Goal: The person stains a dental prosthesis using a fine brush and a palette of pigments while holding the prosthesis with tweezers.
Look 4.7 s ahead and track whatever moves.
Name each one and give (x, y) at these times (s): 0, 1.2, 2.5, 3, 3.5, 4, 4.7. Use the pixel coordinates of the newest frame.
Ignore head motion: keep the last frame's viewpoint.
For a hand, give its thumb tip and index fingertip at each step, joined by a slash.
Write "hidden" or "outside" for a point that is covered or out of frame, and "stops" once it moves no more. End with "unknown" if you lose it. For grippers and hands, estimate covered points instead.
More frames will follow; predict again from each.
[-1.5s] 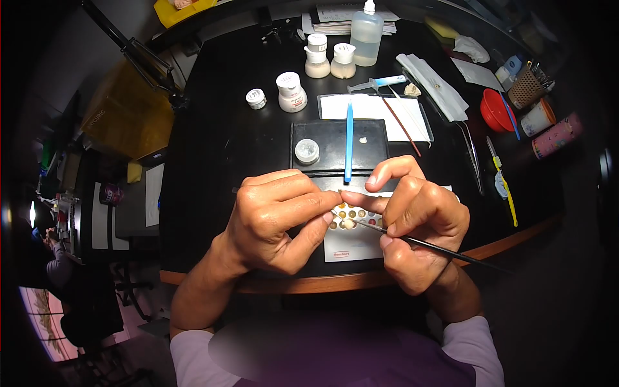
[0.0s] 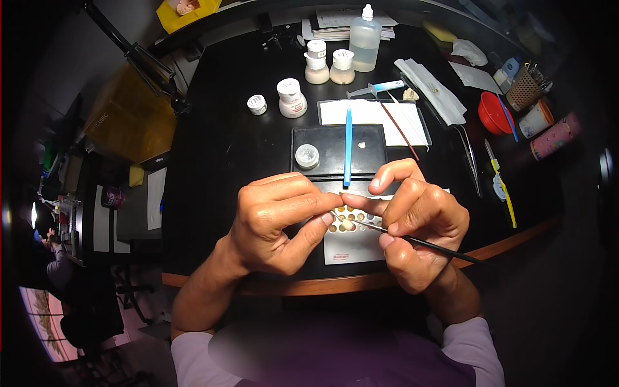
fine black-handled brush: (426, 245) (425, 249) (382, 250) (359, 244) (358, 244) (359, 245) (441, 243)
metal tweezers: (335, 215) (333, 218) (317, 196) (315, 200) (315, 199) (315, 199) (318, 210)
white dental crown: (347, 224) (347, 232) (332, 195) (326, 196) (325, 195) (325, 195) (334, 209)
left hand: (322, 218)/(339, 202) (324, 218)/(341, 202) (304, 202)/(312, 187) (294, 207)/(296, 198) (293, 207)/(297, 198) (293, 207)/(297, 198) (297, 212)/(315, 198)
right hand: (390, 233)/(398, 233) (394, 243)/(402, 241) (355, 229)/(360, 233) (350, 233)/(345, 228) (340, 229)/(341, 231) (341, 233)/(344, 235) (430, 238)/(434, 231)

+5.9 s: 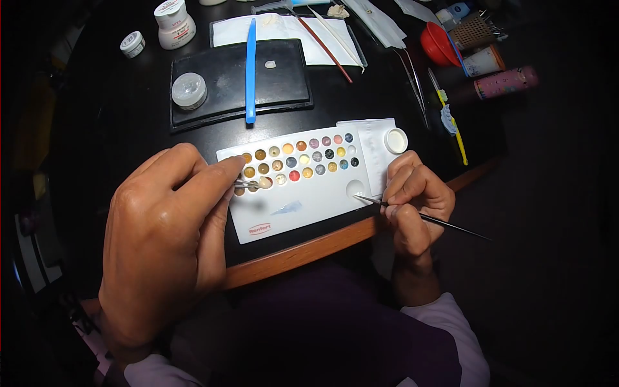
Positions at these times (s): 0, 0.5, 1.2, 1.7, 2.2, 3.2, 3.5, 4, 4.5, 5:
fine black-handled brush: (423, 216) (429, 210) (422, 208) (415, 185) (323, 91) (293, 131) (293, 134) (304, 124) (358, 92) (360, 88)
metal tweezers: (240, 184) (241, 185) (225, 177) (124, 131) (145, 92) (166, 111) (168, 113) (165, 117) (168, 133) (133, 114)
white dental crown: (265, 182) (264, 183) (250, 175) (156, 97) (174, 57) (201, 79) (203, 83) (199, 88) (200, 110) (161, 87)
small clear open jar: (189, 91) (189, 91) (189, 91) (189, 91) (188, 91) (201, 122) (201, 124) (195, 130) (193, 149) (188, 151)
left hand: (212, 186)/(233, 162) (212, 185)/(233, 161) (200, 179)/(219, 152) (132, 138)/(139, 113) (179, 112)/(166, 74) (190, 143)/(187, 111) (186, 146)/(188, 109) (182, 152)/(184, 116) (181, 173)/(180, 133) (125, 131)/(140, 78)
right hand: (395, 206)/(400, 209) (401, 204)/(406, 206) (393, 203)/(400, 204) (397, 183)/(403, 176) (267, 99)/(260, 82) (263, 131)/(237, 114) (264, 133)/(236, 119) (270, 128)/(247, 116) (329, 105)/(316, 99) (348, 100)/(321, 76)

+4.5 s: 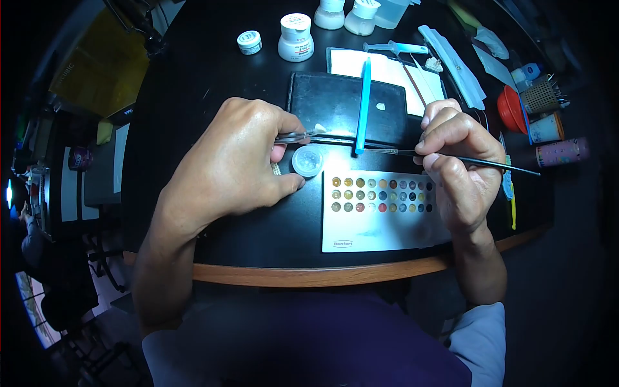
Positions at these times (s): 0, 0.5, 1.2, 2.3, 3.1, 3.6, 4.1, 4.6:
fine black-handled brush: (455, 159) (458, 158) (423, 197) (406, 212) (403, 211) (415, 214) (419, 216) (413, 215)
metal tweezers: (284, 138) (270, 114) (278, 148) hidden (316, 157) (316, 148) (318, 145) hidden
white dental crown: (319, 129) (303, 102) (341, 156) hidden (335, 159) (343, 154) (344, 152) hidden
left hand: (288, 177)/(295, 142) (257, 126)/(283, 85) (285, 160)/(307, 125) unknown
right hand: (433, 163)/(424, 156) (448, 165)/(434, 141) (403, 193)/(397, 176) (392, 204)/(376, 193) (390, 202)/(375, 190) (394, 204)/(390, 192) (393, 205)/(391, 191) (388, 206)/(387, 190)

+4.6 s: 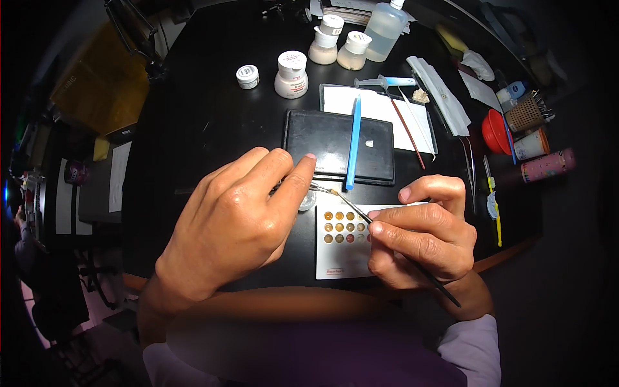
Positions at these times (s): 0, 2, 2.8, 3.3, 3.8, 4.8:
fine black-handled brush: (397, 247) (383, 245) (407, 256) (407, 263) (402, 263) (408, 259)
white dental crown: hidden (331, 186) (344, 215) (345, 207) (343, 198) (337, 181)
right hand: (374, 238)/(373, 227) (367, 237)/(357, 225) (385, 248)/(387, 246) (384, 257)/(393, 261) (381, 257)/(385, 260) (385, 251)/(390, 248)

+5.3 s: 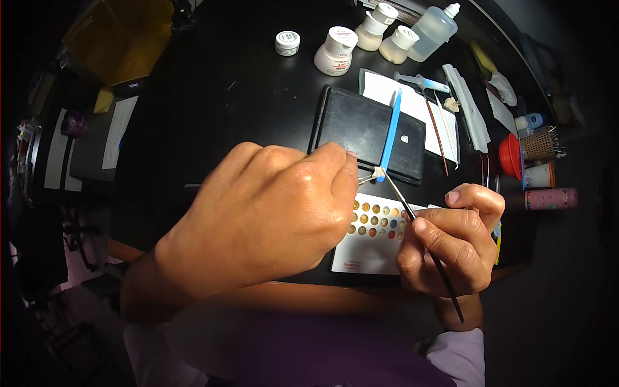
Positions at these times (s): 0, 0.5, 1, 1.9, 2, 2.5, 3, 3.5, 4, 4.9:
fine black-handled brush: (426, 240) (426, 243) (426, 244) (430, 248) (429, 244) (424, 240) (435, 245) (443, 234) stops
metal tweezers: (361, 181) (360, 180) (361, 181) (359, 180) (358, 180) (358, 179) (364, 169) (390, 177) stops
white dental crown: (378, 173) (378, 174) (378, 172) (376, 170) (376, 170) (374, 169) (383, 151) (397, 152) (396, 146) (399, 148)
left hand: (324, 191)/(332, 164) (325, 192)/(333, 167) (323, 193)/(330, 173) (323, 193)/(334, 171) (323, 192)/(333, 172) (323, 193)/(331, 173) (347, 185)/(356, 164) (395, 194)/(400, 195) (401, 187)/(401, 188) (400, 187)/(403, 192)
right hand: (403, 228)/(408, 224) (405, 228)/(408, 224) (405, 226)/(409, 223) (406, 228)/(413, 226) (407, 226)/(414, 222) (404, 223)/(408, 214) (413, 227)/(422, 222) (417, 220)/(437, 215) (414, 219)/(431, 212) (416, 219)/(434, 210)

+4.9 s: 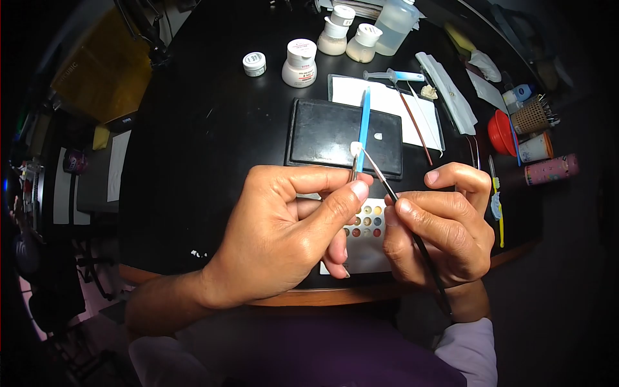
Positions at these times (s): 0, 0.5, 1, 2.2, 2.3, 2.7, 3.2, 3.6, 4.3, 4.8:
fine black-handled brush: (409, 227) (412, 218) (412, 225) (418, 224) (417, 223) (417, 229) (438, 227) (467, 207) (460, 206) (459, 206)
metal tweezers: (353, 176) (352, 174) (351, 174) (353, 176) (353, 176) (355, 178) (359, 185) (372, 198) stops
white dental crown: (356, 148) (354, 149) (354, 150) (357, 151) (357, 152) (359, 153) (368, 160) (381, 177) stops
left hand: (358, 186)/(370, 190) (361, 184)/(369, 191) (361, 185)/(369, 193) (363, 186)/(371, 193) (362, 186)/(372, 193) (363, 189)/(372, 196) (363, 198)/(374, 197) (375, 213)/(387, 201) (374, 215)/(385, 208) (375, 214)/(388, 206)
right hand: (387, 215)/(394, 204) (400, 207)/(403, 201) (400, 210)/(402, 205) (403, 210)/(409, 204) (400, 209)/(405, 202) (399, 214)/(405, 208) (418, 224)/(428, 207) (446, 202)/(444, 184) (442, 199)/(437, 188) (445, 201)/(439, 188)

